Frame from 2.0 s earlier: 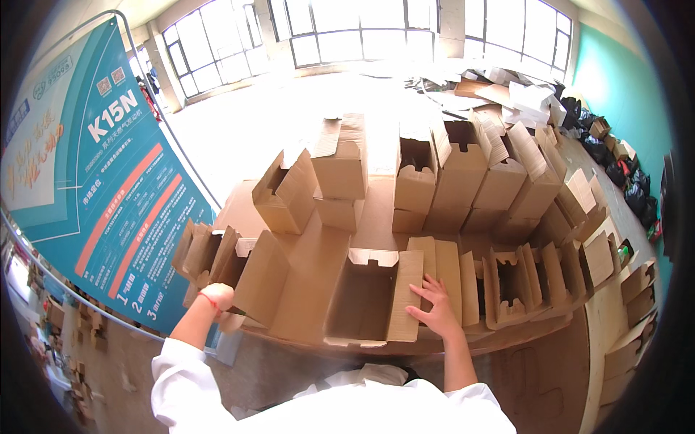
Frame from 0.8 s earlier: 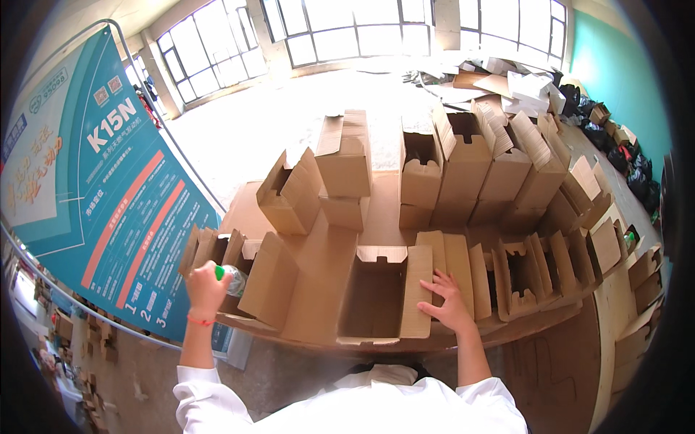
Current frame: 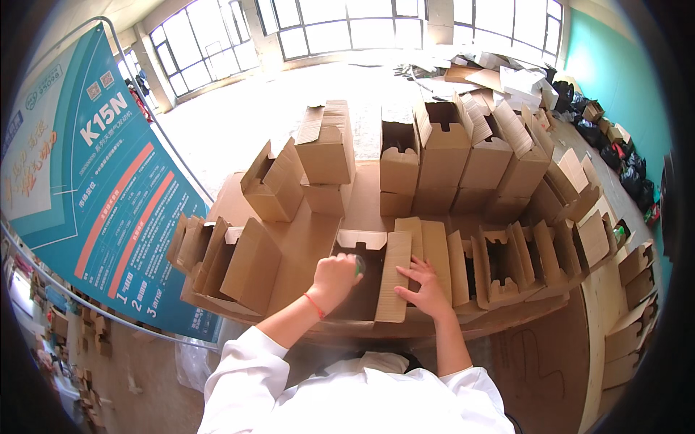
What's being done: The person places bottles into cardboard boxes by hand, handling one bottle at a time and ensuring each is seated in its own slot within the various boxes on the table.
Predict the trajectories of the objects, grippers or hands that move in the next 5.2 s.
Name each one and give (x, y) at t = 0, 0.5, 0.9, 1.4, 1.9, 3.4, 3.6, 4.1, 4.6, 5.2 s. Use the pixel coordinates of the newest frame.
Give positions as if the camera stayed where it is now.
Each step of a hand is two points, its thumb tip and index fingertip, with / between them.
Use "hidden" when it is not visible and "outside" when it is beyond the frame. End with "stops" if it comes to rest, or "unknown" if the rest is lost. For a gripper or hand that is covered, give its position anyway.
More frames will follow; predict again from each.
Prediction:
brown cardboard box: (364, 277) (362, 280) (360, 276) (354, 267) (364, 262) stops
brown cardboard box: (239, 267) (239, 267) (239, 267) (239, 267) (239, 267) (288, 287) (290, 277) (308, 271) stops
brown cardboard box: (197, 245) (197, 245) (197, 245) (197, 245) (197, 245) (197, 245) (197, 245) (197, 245) (197, 245) (187, 263)
left hand: (361, 277)/(346, 269) (349, 326)/(344, 299) (347, 297)/(336, 256) (336, 290)/(327, 268) (356, 287)/(339, 267) (307, 321)/(297, 307) (272, 291)/(256, 273) (212, 260)/(214, 257) (241, 281)/(239, 275) (229, 282)/(232, 282)
right hand: (396, 291)/(398, 269) (397, 292)/(399, 270) (389, 286)/(396, 262) (353, 313)/(356, 295) (351, 297)/(352, 279) (353, 296)/(343, 284) (347, 291)/(349, 282) (366, 286)/(367, 282) (363, 287)/(364, 284) (354, 288)/(355, 283)

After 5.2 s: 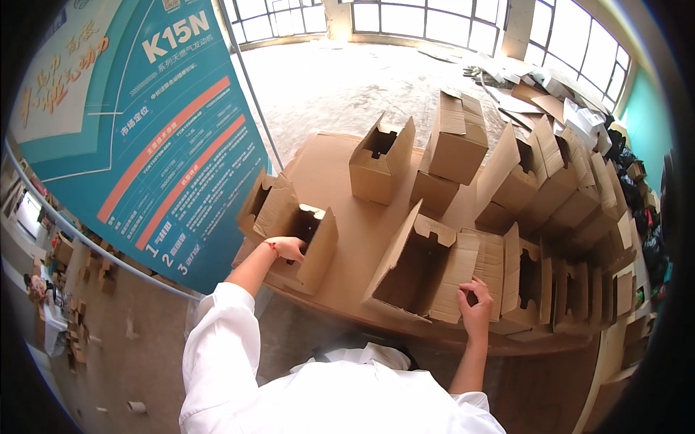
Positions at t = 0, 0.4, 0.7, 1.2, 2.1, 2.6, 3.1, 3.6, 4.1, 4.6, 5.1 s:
brown cardboard box: (418, 269) (418, 269) (418, 269) (418, 269) (418, 269) (376, 255) (384, 266) (383, 264) (429, 261) stops
brown cardboard box: (304, 245) (301, 244) (303, 243) (302, 234) (301, 242) (301, 242) (301, 242) (301, 242) (301, 242) (325, 238) (381, 247)
clear bottle with green cap: hidden hidden hidden (280, 225) (431, 263) (403, 267) (377, 270) hidden hidden hidden hidden
left hand: (305, 260)/(306, 260) (295, 276)/(287, 274) (298, 260)/(299, 268) (291, 231)/(277, 215) (431, 285)/(432, 255) (399, 342)/(409, 302) (364, 297)/(353, 253) (362, 294)/(348, 267) (373, 277)/(370, 256) (334, 268)/(328, 273) (288, 198)/(293, 198)
right hand: (461, 293)/(463, 288) (457, 293)/(461, 287) (458, 295)/(462, 288) (455, 293)/(459, 287) (455, 295)/(458, 288) (450, 297)/(452, 291) (401, 300)/(419, 266) (382, 311)/(387, 288) (386, 287)/(394, 267) (387, 286)/(393, 268) (393, 279)/(393, 273)

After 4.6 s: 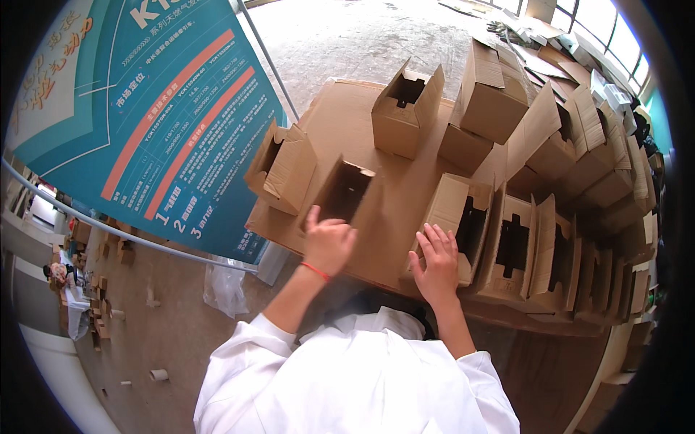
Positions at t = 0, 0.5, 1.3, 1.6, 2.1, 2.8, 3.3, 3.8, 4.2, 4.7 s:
brown cardboard box: (345, 199) (411, 214) (411, 214) (411, 214) (411, 214) (411, 214) (411, 214) (410, 218) (402, 217) (401, 212)
brown cardboard box: (281, 166) (283, 156) (273, 176) (272, 175) (283, 183) (285, 176) stops
clear bottle with green cap: hidden hidden hidden hidden hidden (371, 230) (398, 218) (404, 227) hidden hidden
left hand: (355, 231)/(349, 236) (303, 153)/(308, 153) (270, 202)/(261, 204) (281, 199)/(277, 203) (286, 206)/(271, 190) (324, 204)/(348, 214) (390, 217)/(391, 191) (392, 230)/(403, 201) (389, 232)/(421, 182) (413, 219)/(421, 182)
right hand: (412, 254)/(420, 233) (419, 247)/(420, 239) (409, 247)/(412, 238) (409, 246)/(411, 236) (409, 245)/(410, 235) (412, 245)/(412, 234) (410, 245)/(412, 234) (411, 245)/(414, 235) (408, 247)/(415, 224) (392, 261)/(403, 232)

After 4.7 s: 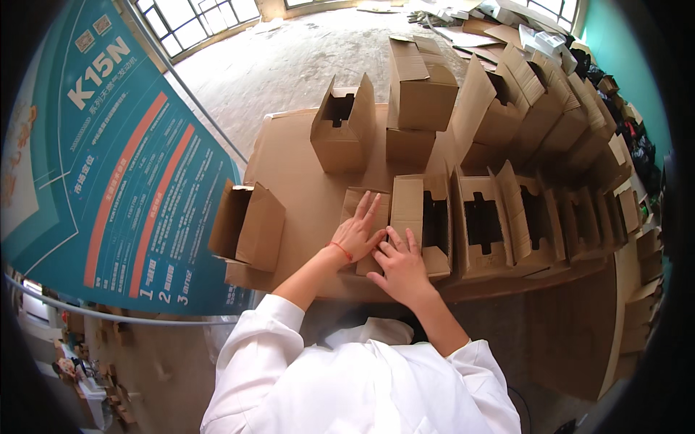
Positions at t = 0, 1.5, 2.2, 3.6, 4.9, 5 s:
brown cardboard box: (365, 228) (362, 228) (333, 233) (333, 233) (305, 232) (292, 228)
brown cardboard box: (247, 226) (247, 226) (254, 223) (264, 225) (240, 220) (240, 220)
left hand: (380, 230)/(376, 193) (347, 258)/(338, 242) (241, 242)/(239, 228) (266, 271)/(258, 230) (254, 246)/(251, 229) (256, 245)/(252, 229)
right hand: (371, 276)/(374, 245) (368, 275)/(370, 246) (258, 246)/(277, 217) (277, 209)/(273, 179) (367, 258)/(373, 257) (366, 238)/(373, 229)

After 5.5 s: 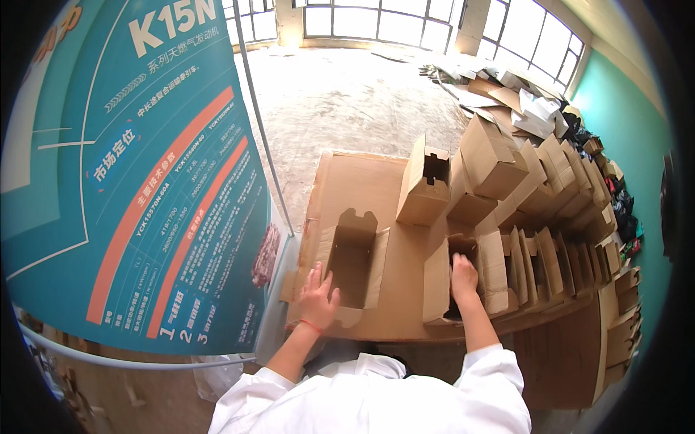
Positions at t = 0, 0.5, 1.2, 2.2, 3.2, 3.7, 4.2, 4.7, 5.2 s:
brown cardboard box: (454, 277) (454, 276) (454, 276) (454, 276) (454, 276) (454, 276) (454, 276) (370, 268) (379, 281)
brown cardboard box: (353, 266) (353, 266) (353, 266) (357, 274) (356, 260) (323, 264) (314, 269) stops
clear bottle with green cap: hidden hidden (467, 255) (353, 275) hidden hidden hidden hidden hidden
left hand: (337, 292)/(331, 273) (338, 292)/(333, 275) (333, 296)/(326, 268) (339, 323)/(329, 269) (372, 298)/(353, 264) (330, 287)/(311, 261) (340, 284)/(330, 254) (345, 278)/(332, 257) (346, 279)/(338, 252)
right hand: (450, 269)/(454, 262) (435, 306)/(440, 297) (473, 271)/(489, 246) (367, 237)/(376, 212) (362, 279)/(366, 252) (328, 290)/(345, 268) (445, 274)/(466, 257) (346, 296)/(352, 296) (369, 328)/(372, 326)

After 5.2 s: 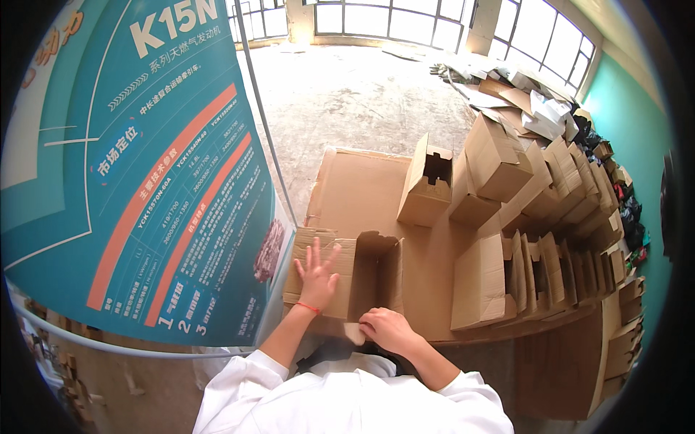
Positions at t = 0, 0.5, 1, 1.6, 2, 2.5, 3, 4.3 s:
right hand: (361, 327)/(365, 325) (368, 265)/(382, 233) (395, 252)/(400, 231) (390, 265)/(394, 264) (418, 268)/(425, 252) (486, 301)/(478, 292) (496, 311)/(493, 315) (499, 283)/(511, 264)

